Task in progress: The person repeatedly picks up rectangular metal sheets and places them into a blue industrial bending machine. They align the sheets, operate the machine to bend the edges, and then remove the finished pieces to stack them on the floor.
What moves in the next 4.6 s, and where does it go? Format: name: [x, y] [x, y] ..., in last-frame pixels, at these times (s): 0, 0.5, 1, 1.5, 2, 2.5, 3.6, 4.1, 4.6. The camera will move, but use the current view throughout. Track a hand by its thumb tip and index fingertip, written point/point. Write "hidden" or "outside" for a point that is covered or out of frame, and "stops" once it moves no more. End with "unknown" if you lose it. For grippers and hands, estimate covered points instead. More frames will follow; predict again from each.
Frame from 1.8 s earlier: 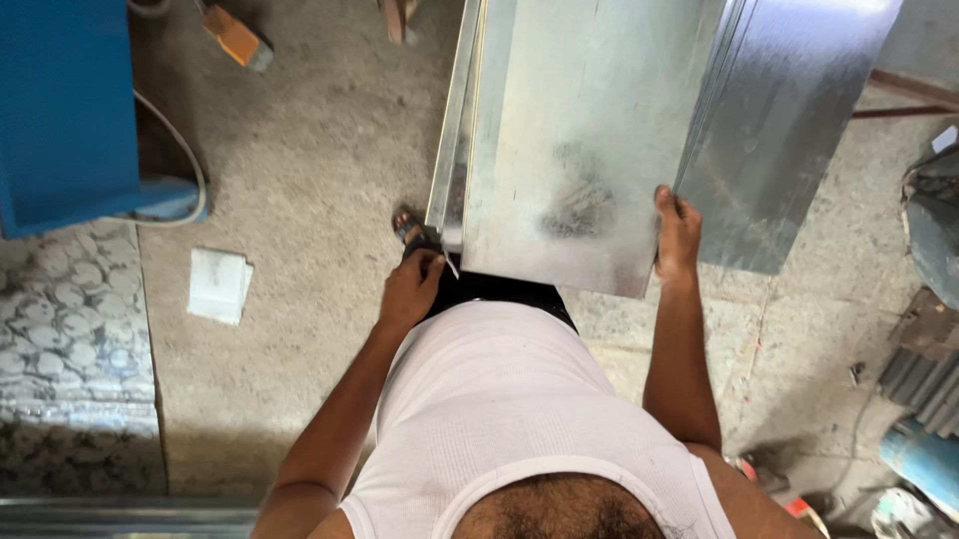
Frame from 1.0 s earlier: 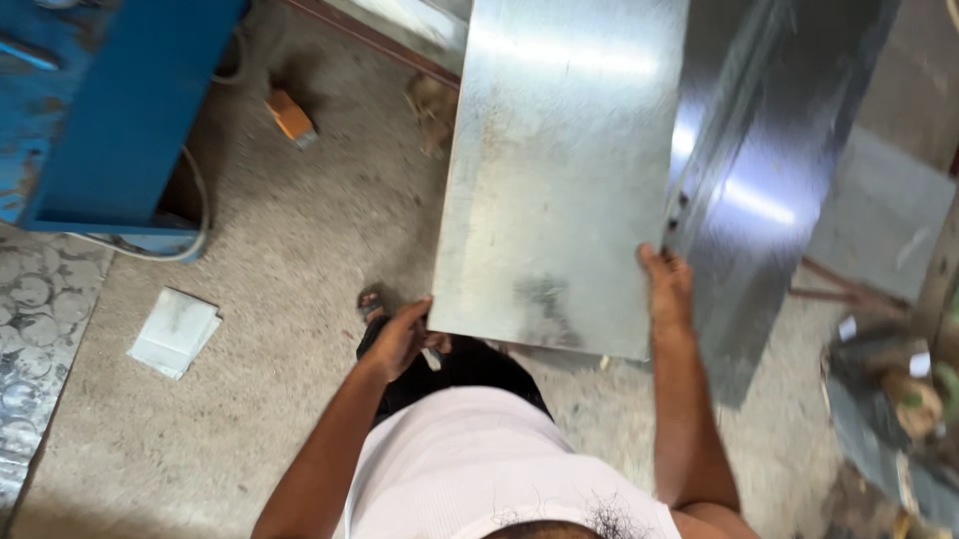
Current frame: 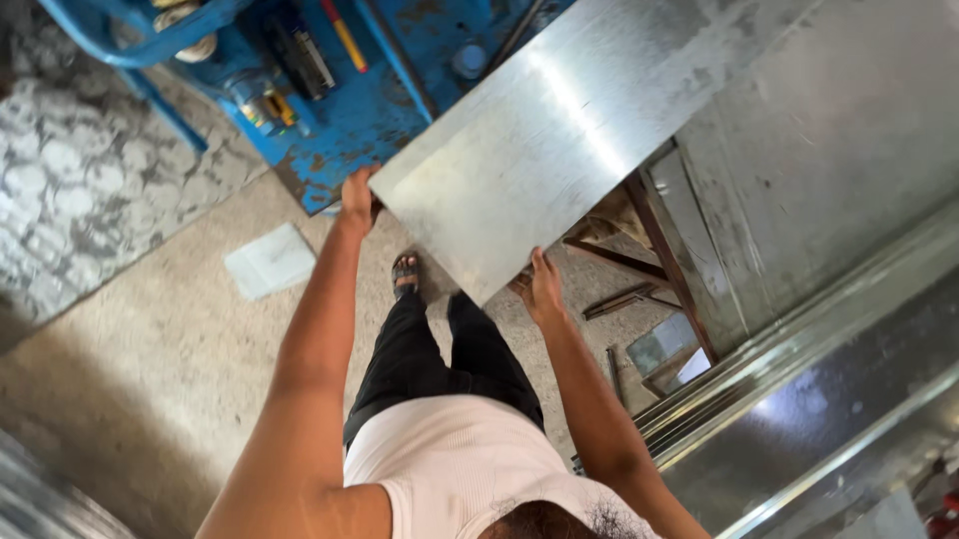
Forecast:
plain galvanized metal sheet: [577, 120] [579, 31] outside outside outside outside outside outside outside
left hand: [370, 163]/[382, 165] [408, 192]/[414, 195] [388, 135]/[403, 148] [324, 40]/[326, 47] [333, 71]/[329, 76] [344, 59]/[349, 66] [338, 59]/[331, 58] [325, 53]/[321, 62] [319, 53]/[325, 66]
right hand: [537, 247]/[524, 246] [512, 182]/[501, 187] [472, 109]/[468, 115] [443, 44]/[442, 68] [408, 24]/[413, 47] [415, 14]/[408, 32] [416, 58]/[414, 63] [512, 165]/[509, 169] [511, 176]/[509, 182]

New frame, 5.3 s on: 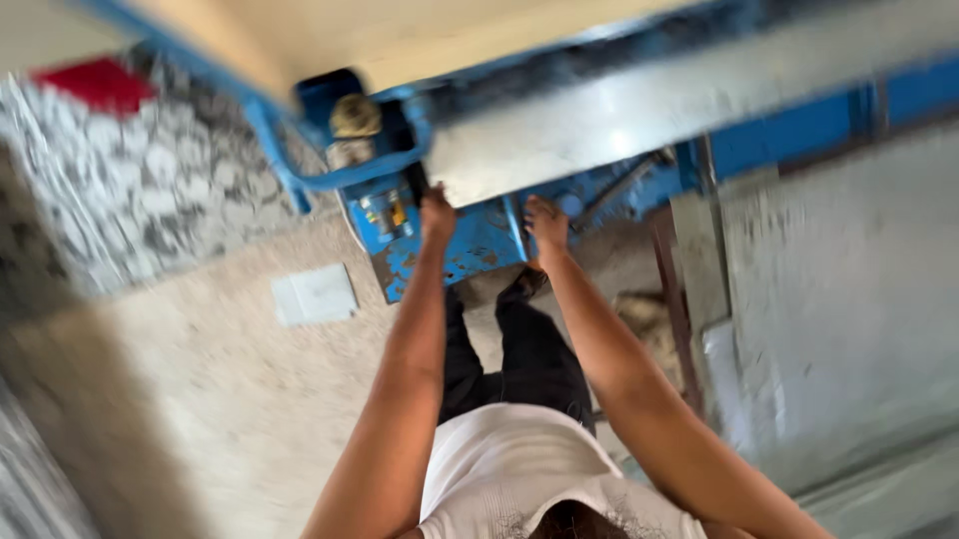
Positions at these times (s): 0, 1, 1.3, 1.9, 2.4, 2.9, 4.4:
plain galvanized metal sheet: [674, 97] [615, 107] [602, 107] [604, 115] [604, 118] [599, 118] [590, 120]
left hand: [443, 182]/[446, 175] [465, 188]/[466, 181] stops
right hand: [532, 202]/[529, 199] [530, 180]/[528, 178] [532, 183]/[530, 180] stops

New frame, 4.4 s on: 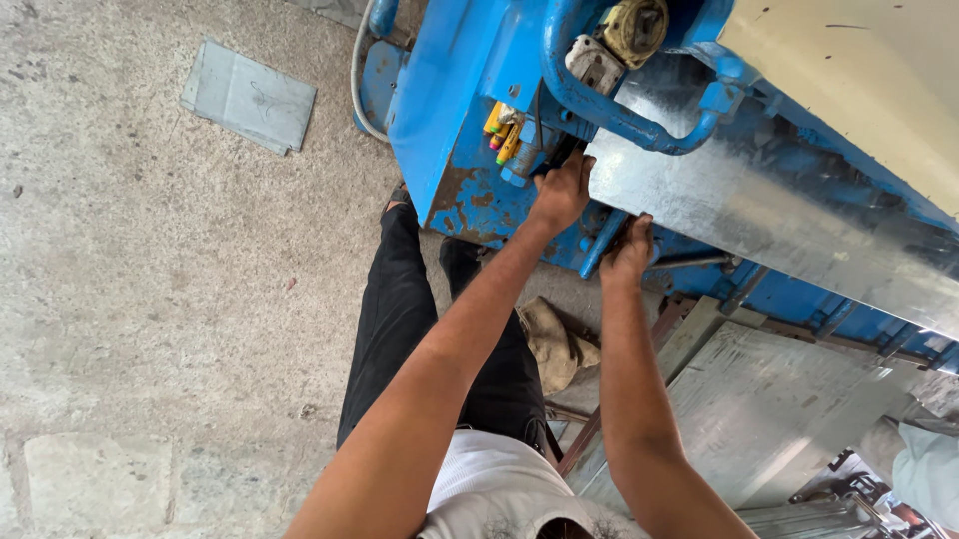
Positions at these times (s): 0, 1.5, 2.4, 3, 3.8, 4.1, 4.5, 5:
plain galvanized metal sheet: [772, 213] [764, 208] [763, 203] [760, 206] [729, 192] [764, 191] [789, 211] [798, 231]
left hand: [590, 160]/[587, 152] [589, 162]/[587, 157] [589, 160]/[586, 150] [584, 160]/[580, 154] [580, 145]/[559, 122] [610, 158]/[589, 136] [612, 163]/[589, 147] [617, 185]/[592, 166]
right hand: [650, 217]/[641, 203] [649, 216]/[641, 203] [651, 214]/[642, 200] [645, 212]/[637, 202] [624, 238]/[609, 223] [606, 293]/[591, 275] [596, 338]/[585, 319] [595, 344]/[583, 328]

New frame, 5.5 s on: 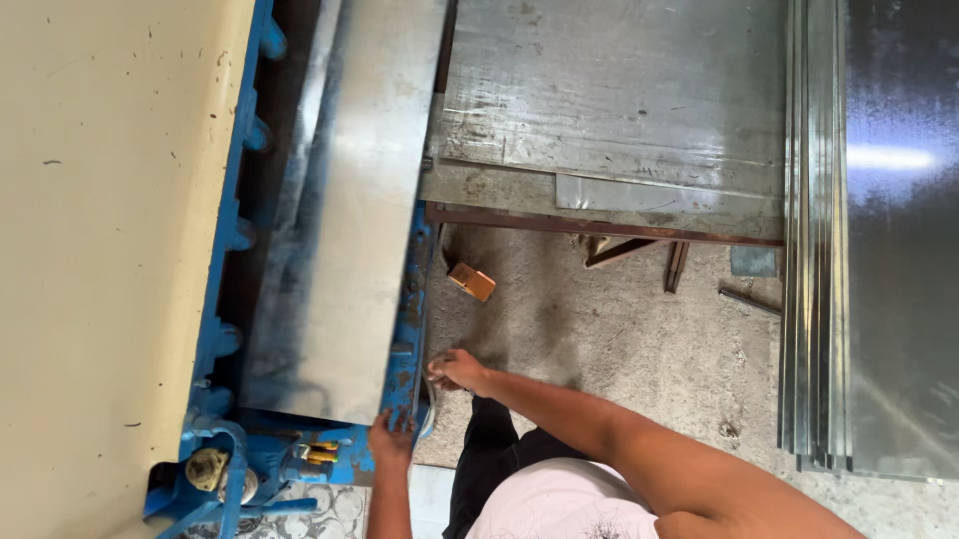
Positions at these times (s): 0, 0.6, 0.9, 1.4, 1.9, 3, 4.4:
plain galvanized metal sheet: [348, 202] [523, 207] [654, 197] [797, 233] outside outside outside
metal sheet stamped AM/NS INDIA: [904, 225] [904, 225] [904, 225] [904, 225] [904, 225] [904, 225] [850, 296]
left hand: [384, 405]/[385, 401] [527, 454]/[527, 451] [514, 423]/[506, 417] [694, 333]/[694, 337] [953, 366]/[908, 347] outside [878, 463]/[862, 440]
right hand: [429, 364]/[427, 364] [545, 380]/[545, 370] [678, 375]/[673, 359] [948, 400]/[905, 388] outside outside outside

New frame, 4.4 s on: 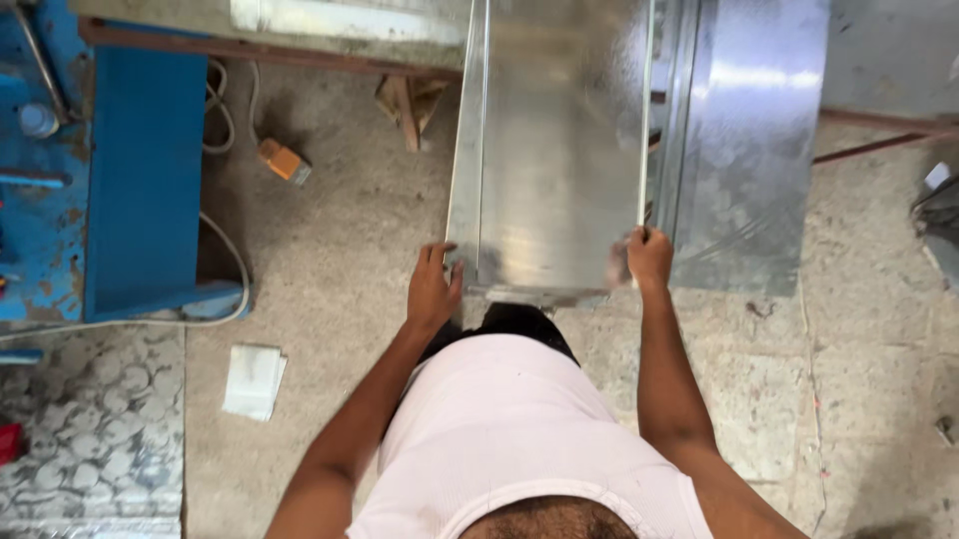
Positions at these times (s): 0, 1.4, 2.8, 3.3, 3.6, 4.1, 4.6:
metal sheet stamped AM/NS INDIA: [563, 142] [287, 58] outside outside outside outside outside
left hand: [461, 263]/[453, 244] [275, 202]/[269, 205] [39, 240]/[53, 241] outside/[3, 227] outside/[9, 230] outside/[4, 231] outside
right hand: [637, 224]/[633, 235] [372, 162]/[398, 176] [9, 141]/[44, 160] [126, 174]/[143, 178] [159, 179]/[172, 179] [116, 163]/[130, 171] outside/[23, 156]

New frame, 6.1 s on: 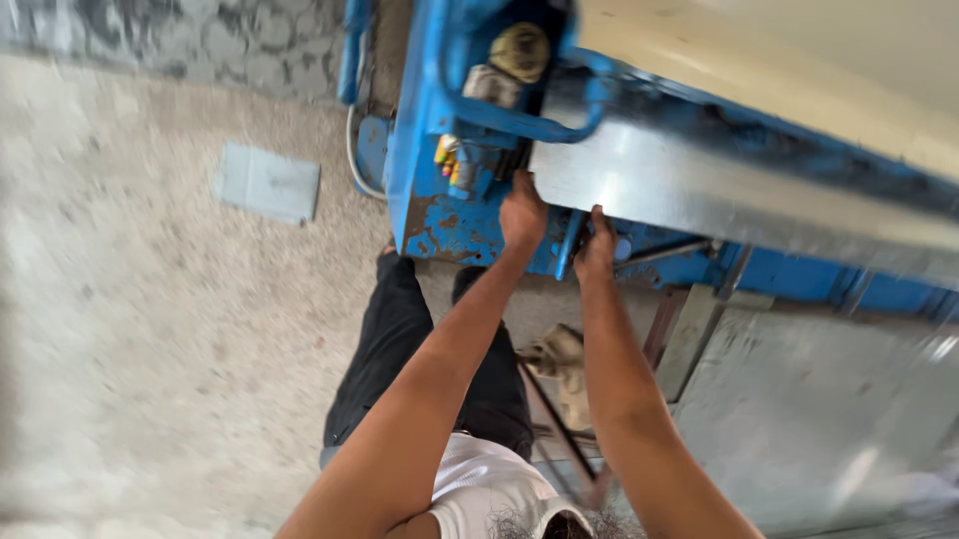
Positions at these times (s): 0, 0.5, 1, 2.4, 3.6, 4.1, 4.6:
metal sheet stamped AM/NS INDIA: [734, 202] [743, 216] [685, 191] [707, 184] [698, 462] outside outside
left hand: [532, 181]/[529, 179] [516, 174]/[511, 171] [522, 166]/[511, 159] [523, 174]/[506, 157] [583, 354]/[579, 331] outside outside
right hand: [599, 208]/[596, 205] [587, 210]/[577, 218] [595, 210]/[583, 217] [593, 210]/[581, 216] [571, 478]/[572, 464] outside outside

